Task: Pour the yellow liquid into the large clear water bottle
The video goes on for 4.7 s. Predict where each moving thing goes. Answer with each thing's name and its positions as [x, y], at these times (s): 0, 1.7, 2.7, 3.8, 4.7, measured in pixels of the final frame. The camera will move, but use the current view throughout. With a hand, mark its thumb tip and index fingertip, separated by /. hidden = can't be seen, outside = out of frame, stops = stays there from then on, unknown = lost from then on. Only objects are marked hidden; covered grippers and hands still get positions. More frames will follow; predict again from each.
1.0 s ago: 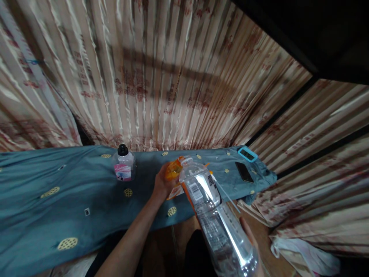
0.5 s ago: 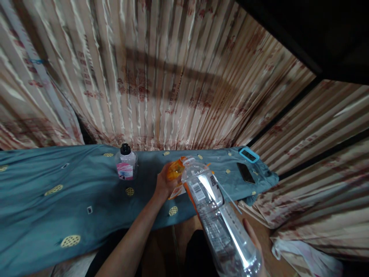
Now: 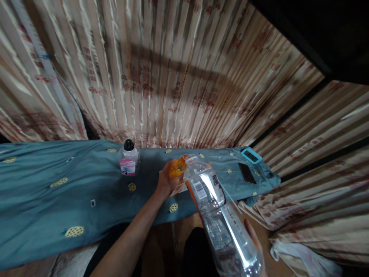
right hand: [224, 269]/[243, 220] [226, 268]/[242, 219] [225, 264]/[247, 220] [218, 258]/[243, 219] [231, 236]/[247, 217]

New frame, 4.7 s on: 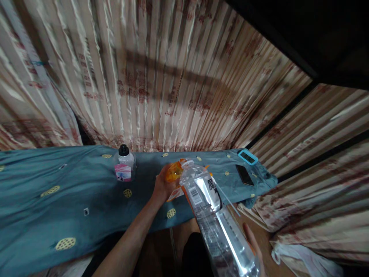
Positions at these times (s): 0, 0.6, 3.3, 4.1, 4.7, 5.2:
right hand: [229, 241]/[246, 220] [226, 249]/[244, 221] [221, 276]/[237, 229] [216, 273]/[242, 230] [215, 268]/[239, 229] [219, 268]/[239, 231]

